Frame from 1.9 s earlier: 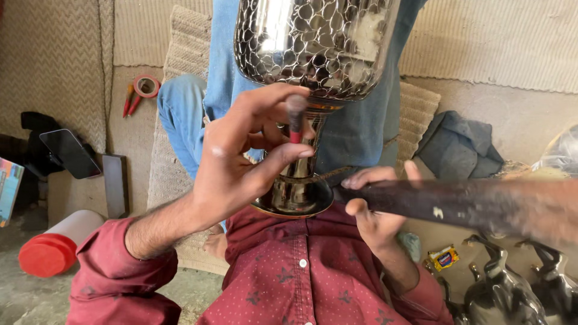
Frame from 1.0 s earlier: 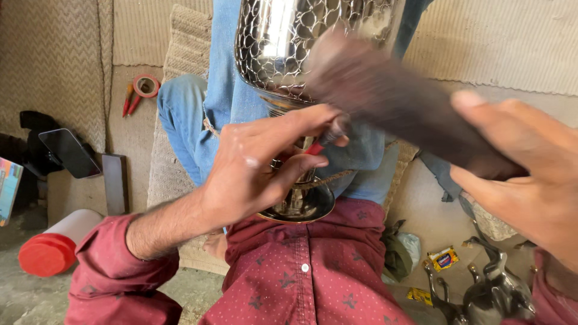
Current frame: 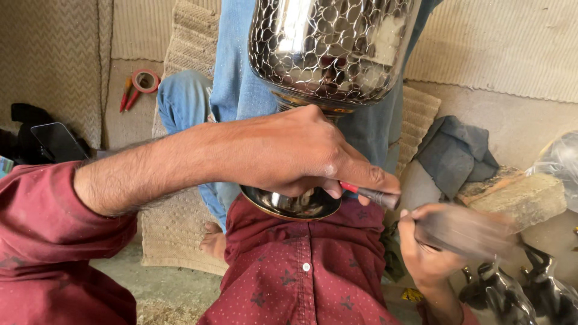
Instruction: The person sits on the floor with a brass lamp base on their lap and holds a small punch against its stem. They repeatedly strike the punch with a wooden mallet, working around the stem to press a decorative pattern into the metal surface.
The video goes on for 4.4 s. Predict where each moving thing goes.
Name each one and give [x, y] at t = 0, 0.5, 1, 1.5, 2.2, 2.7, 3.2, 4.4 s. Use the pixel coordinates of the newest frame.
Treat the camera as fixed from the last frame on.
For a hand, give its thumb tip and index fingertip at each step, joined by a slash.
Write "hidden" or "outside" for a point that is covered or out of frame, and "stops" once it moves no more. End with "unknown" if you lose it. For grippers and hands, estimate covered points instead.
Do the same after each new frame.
dark wooden mallet: [459, 232] [454, 200] [427, 222] [519, 194] [437, 101] [412, 110] [509, 62] [512, 158]
small metal punch with red band: [361, 191] [371, 170] [367, 196] [371, 170] [305, 137] [327, 140] [303, 132] [368, 155]
left hand: [317, 192]/[399, 190] [336, 178]/[418, 165] [333, 193]/[414, 195] [309, 179]/[400, 146] [318, 149]/[302, 109] [316, 156]/[325, 122] [320, 139]/[301, 103] [318, 173]/[393, 136]
right hand: [408, 214]/[432, 209] [400, 208]/[444, 201] [418, 209]/[446, 210] [437, 201]/[509, 183] [465, 162]/[502, 116] [476, 165]/[464, 88] [482, 150]/[477, 79] [441, 195]/[492, 166]

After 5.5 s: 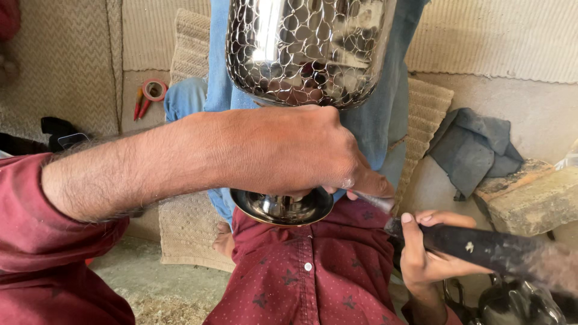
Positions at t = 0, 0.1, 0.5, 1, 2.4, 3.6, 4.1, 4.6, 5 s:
dark wooden mallet: [492, 251] [479, 251] [492, 197] [431, 145] [446, 46] [475, 171] [440, 180] [574, 82] [455, 67]
small metal punch with red band: [364, 196] [363, 198] [369, 171] [347, 145] [313, 125] [388, 162] [395, 169] [385, 92] [329, 85]
left hand: [332, 181]/[391, 191] [331, 185]/[392, 196] [306, 171]/[388, 147] [306, 158]/[362, 121] [315, 138]/[320, 107] [339, 155]/[411, 141] [333, 160]/[406, 146] [317, 123]/[414, 51] [323, 104]/[339, 50]
right hand: [412, 214]/[500, 236] [402, 212]/[471, 224] [407, 200]/[479, 188] [454, 179]/[482, 150] [492, 138]/[478, 49] [414, 199]/[480, 172] [420, 194]/[456, 189] [500, 160]/outside [516, 149]/[536, 28]

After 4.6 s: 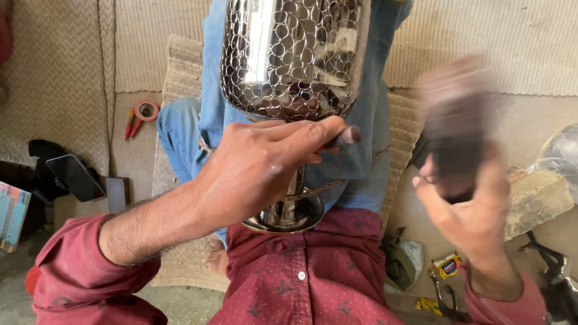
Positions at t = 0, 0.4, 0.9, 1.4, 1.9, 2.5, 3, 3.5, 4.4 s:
dark wooden mallet: [454, 131] [383, 120] [418, 71] [392, 91] [397, 136] [396, 174] [439, 219] [393, 197] [426, 167]
small metal punch with red band: [332, 143] [299, 139] [282, 137] [299, 132] [332, 146] [348, 168] [344, 196] [338, 188] [317, 176]
left hand: [294, 159]/[344, 123] [297, 148]/[303, 123] [294, 143]/[273, 109] [299, 143]/[295, 110] [301, 167]/[345, 123] [299, 173]/[356, 147] [317, 184]/[355, 182] [309, 179]/[348, 167] [282, 182]/[322, 158]
right hand: [421, 179]/[476, 134] [427, 172]/[419, 104] [446, 137]/[447, 72] [462, 137]/[441, 63] [427, 171]/[445, 123] [392, 197]/[415, 175] [377, 214]/[434, 214] [369, 209]/[407, 203] [378, 191]/[421, 167]

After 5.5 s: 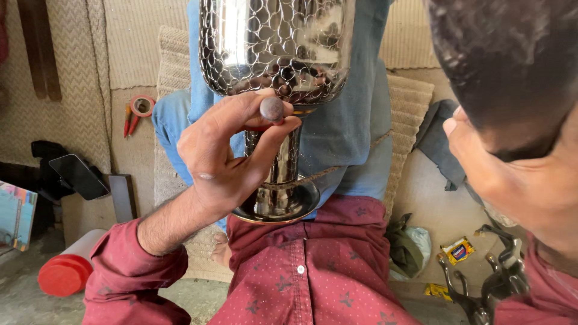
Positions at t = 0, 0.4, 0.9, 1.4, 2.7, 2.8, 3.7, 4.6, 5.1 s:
dark wooden mallet: [510, 68] [374, 113] [373, 130] [400, 188] [305, 215] [253, 180] [201, 187] [143, 170] [129, 170]
small metal punch with red band: [275, 117] [265, 141] [263, 170] [273, 218] [147, 207] [131, 186] outside outside outside
left hand: [290, 119]/[262, 92] [273, 142]/[255, 117] [262, 177]/[264, 153] [237, 226]/[277, 202] [116, 201]/[147, 183] [116, 181]/[135, 167] [3, 206]/outside outside outside
right hand: [466, 124]/[456, 83] [472, 147]/[414, 106] [416, 183]/[419, 127] [354, 235]/[404, 199] [256, 215]/[286, 207] [245, 201]/[261, 183] [187, 213]/[200, 190] [143, 207]/[142, 172] [154, 191]/[115, 163]

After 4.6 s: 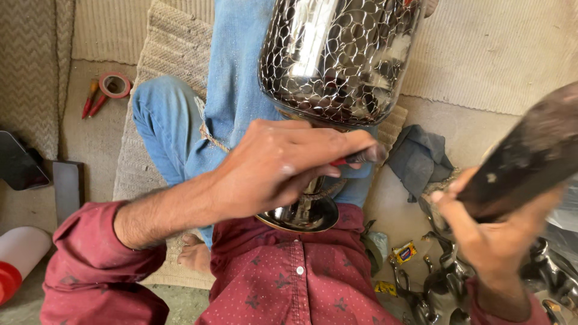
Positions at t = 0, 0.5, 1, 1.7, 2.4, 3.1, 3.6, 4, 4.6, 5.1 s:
dark wooden mallet: [526, 153] [422, 152] [537, 90] [377, 73] [404, 109] [469, 147] [469, 188] [481, 246] [493, 155] [438, 97]
small metal punch with red band: [350, 159] [346, 161] [314, 137] [288, 126] [327, 142] [370, 154] [401, 187] [380, 204] [364, 172] [320, 148]
left hand: [333, 171]/[371, 142] [328, 170]/[371, 145] [314, 149]/[330, 113] [305, 139]/[280, 107] [334, 152]/[323, 124] [350, 164]/[394, 127] [350, 189]/[423, 180] [347, 195]/[402, 199] [322, 186]/[375, 162] [320, 152]/[327, 125]
right hand: [450, 194]/[532, 156] [463, 177]/[497, 143] [461, 146]/[487, 138] [480, 131]/[434, 59] [516, 137]/[471, 70] [508, 187]/[517, 163] [430, 208]/[467, 193] [425, 218]/[484, 228] [432, 194]/[481, 172] [450, 148]/[462, 81]

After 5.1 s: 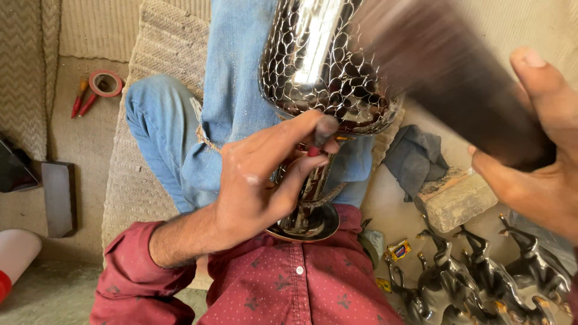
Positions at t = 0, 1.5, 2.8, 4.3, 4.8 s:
dark wooden mallet: [461, 81] [434, 45] [509, 231] [457, 256] [520, 186]
small metal punch with red band: [318, 144] [282, 149] [356, 200] [346, 217] [325, 163]
left hand: [318, 150]/[327, 115] [309, 156]/[270, 133] [304, 198]/[384, 192] [310, 203]/[378, 212] [294, 170]/[338, 142]
right hand: [471, 143]/[496, 58] [514, 110]/[444, 57] [438, 231]/[529, 231] [425, 232]/[447, 236] [449, 208]/[499, 172]

